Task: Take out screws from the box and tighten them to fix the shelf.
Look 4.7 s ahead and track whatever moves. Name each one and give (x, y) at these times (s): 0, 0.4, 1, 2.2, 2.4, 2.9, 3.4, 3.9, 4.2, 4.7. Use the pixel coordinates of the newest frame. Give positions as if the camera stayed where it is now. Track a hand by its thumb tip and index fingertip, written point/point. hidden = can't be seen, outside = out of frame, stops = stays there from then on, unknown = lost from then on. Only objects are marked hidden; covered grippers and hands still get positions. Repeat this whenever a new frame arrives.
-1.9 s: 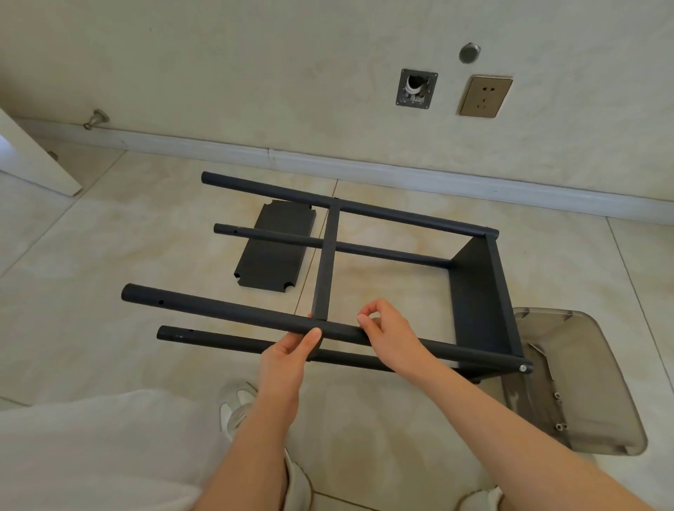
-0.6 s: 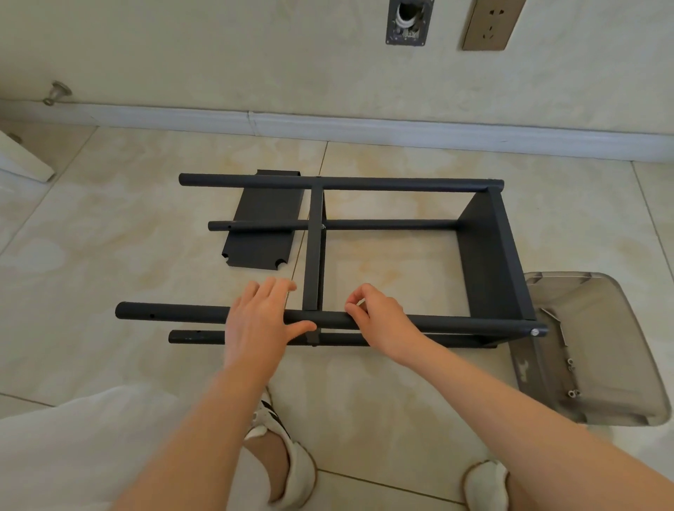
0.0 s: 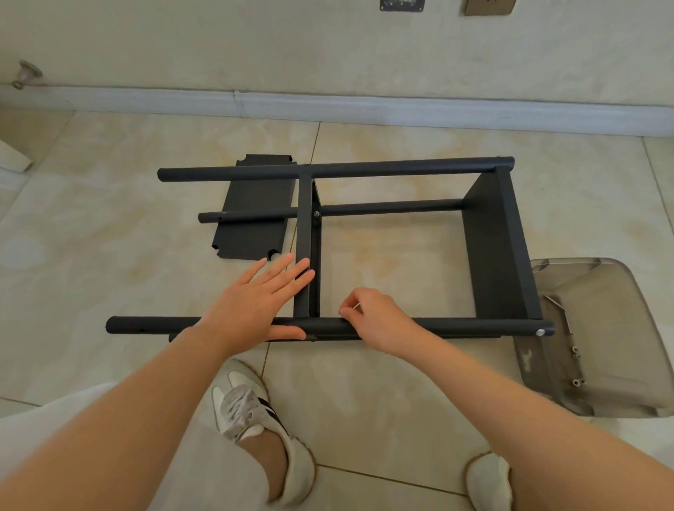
small silver nut: (356, 307) (331, 321) hidden hidden hidden hidden hidden hidden hidden hidden
left hand: (308, 330)/(312, 265) (303, 338)/(307, 278) (300, 344)/(304, 283) (294, 353)/(303, 287) stops
right hand: (342, 305)/(342, 311) (331, 315)/(327, 321) (305, 310)/(303, 309) (301, 317)/(301, 319) stops

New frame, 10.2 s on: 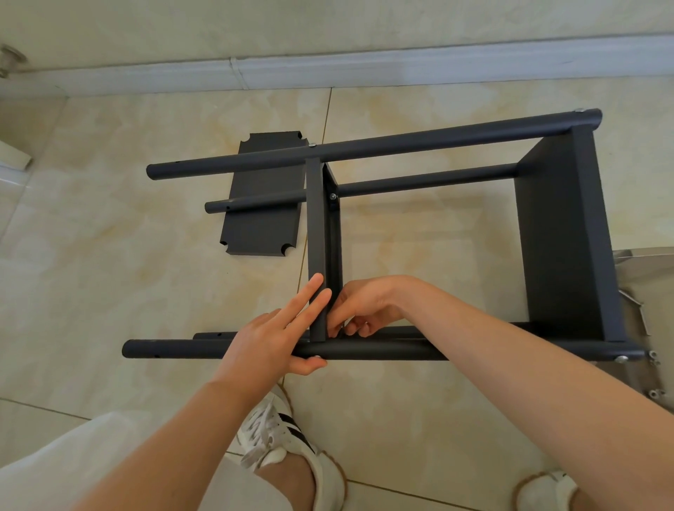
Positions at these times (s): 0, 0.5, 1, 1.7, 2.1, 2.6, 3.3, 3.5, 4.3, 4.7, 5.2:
black four-post shelf rack: (322, 249) (322, 248) (323, 248) (323, 248) (324, 247) (325, 245) (328, 242) (331, 241) (334, 233) (336, 228) (325, 185)
left hand: (315, 374)/(321, 298) (316, 373)/(321, 298) (317, 370)/(322, 295) (318, 369)/(322, 294) (317, 369)/(322, 295) (317, 370)/(321, 294) (328, 352)/(328, 282) (331, 347)/(329, 282) (243, 317)/(248, 315) (248, 307)/(250, 302) (185, 213)/(170, 194)
right hand: (328, 333)/(328, 337) (328, 333)/(328, 336) (329, 333)/(328, 337) (326, 332)/(324, 336) (327, 332)/(325, 336) (327, 333)/(325, 337) (329, 329)/(327, 332) (346, 352)/(339, 347) (354, 337)/(334, 337) (356, 325)/(334, 322) (350, 278)/(328, 266)

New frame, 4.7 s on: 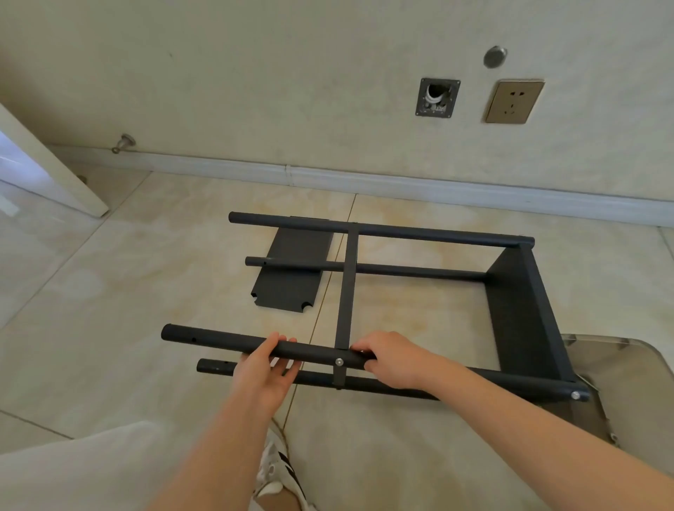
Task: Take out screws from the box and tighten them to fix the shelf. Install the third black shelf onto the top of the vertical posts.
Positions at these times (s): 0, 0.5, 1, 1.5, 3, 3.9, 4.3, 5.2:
black four-post shelf rack: (349, 295) (349, 257) (378, 228) (429, 224) (494, 209) (511, 233) stops
left hand: (282, 336)/(280, 336) (278, 252)/(265, 242) (312, 196)/(297, 172) (330, 193)/(318, 166) (381, 177)/(361, 151) (217, 250)/(224, 258) (215, 286)/(223, 286) (264, 297)/(249, 287)
right hand: (364, 361)/(346, 360) (370, 312)/(354, 304) (499, 211)/(484, 197) (636, 159)/(646, 100) outside (361, 331)/(364, 340) (314, 322)/(316, 327) (297, 310)/(309, 306)

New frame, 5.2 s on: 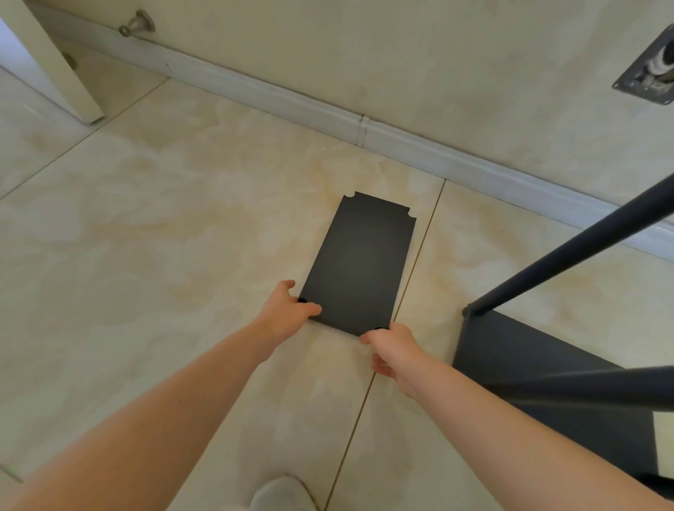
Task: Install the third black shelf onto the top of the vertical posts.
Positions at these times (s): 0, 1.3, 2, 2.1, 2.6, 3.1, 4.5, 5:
black shelf panel with notched corners: (359, 264) (387, 192) hidden hidden hidden hidden hidden hidden
left hand: (316, 306)/(291, 282) (369, 343)/(348, 314) unknown
right hand: (361, 337)/(372, 330) (615, 340)/outside unknown

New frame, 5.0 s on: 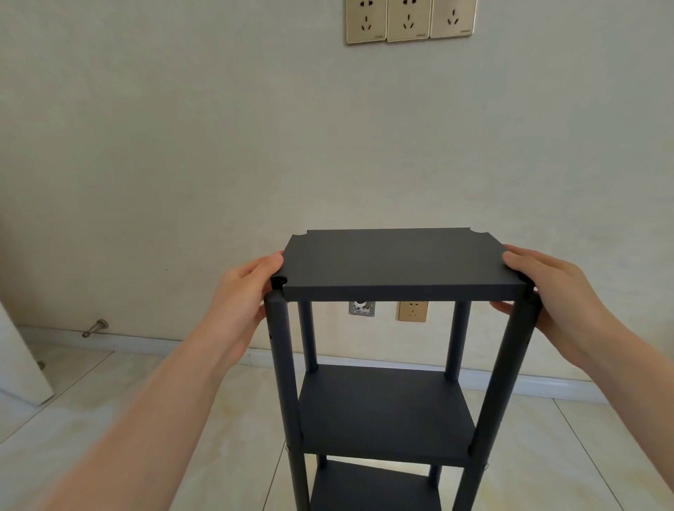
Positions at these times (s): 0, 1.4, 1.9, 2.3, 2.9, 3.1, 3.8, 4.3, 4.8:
black shelf panel with notched corners: (398, 261) (393, 268) (387, 264) (386, 265) (384, 268) (384, 269) (382, 269) (385, 275) (387, 272)
left hand: (278, 259)/(294, 256) (285, 263)/(287, 270) (282, 256)/(282, 263) (280, 259)/(282, 262) (288, 250)/(295, 257) (293, 255)/(296, 257) (295, 259)/(294, 270) (295, 267)/(290, 262) (418, 332)/(440, 270)
right hand: (503, 254)/(493, 247) (504, 256)/(499, 263) (502, 254)/(495, 267) (505, 244)/(494, 268) (459, 233)/(464, 255) (456, 237)/(461, 256) (462, 233)/(460, 250) (469, 232)/(462, 256) (471, 232)/(465, 255)

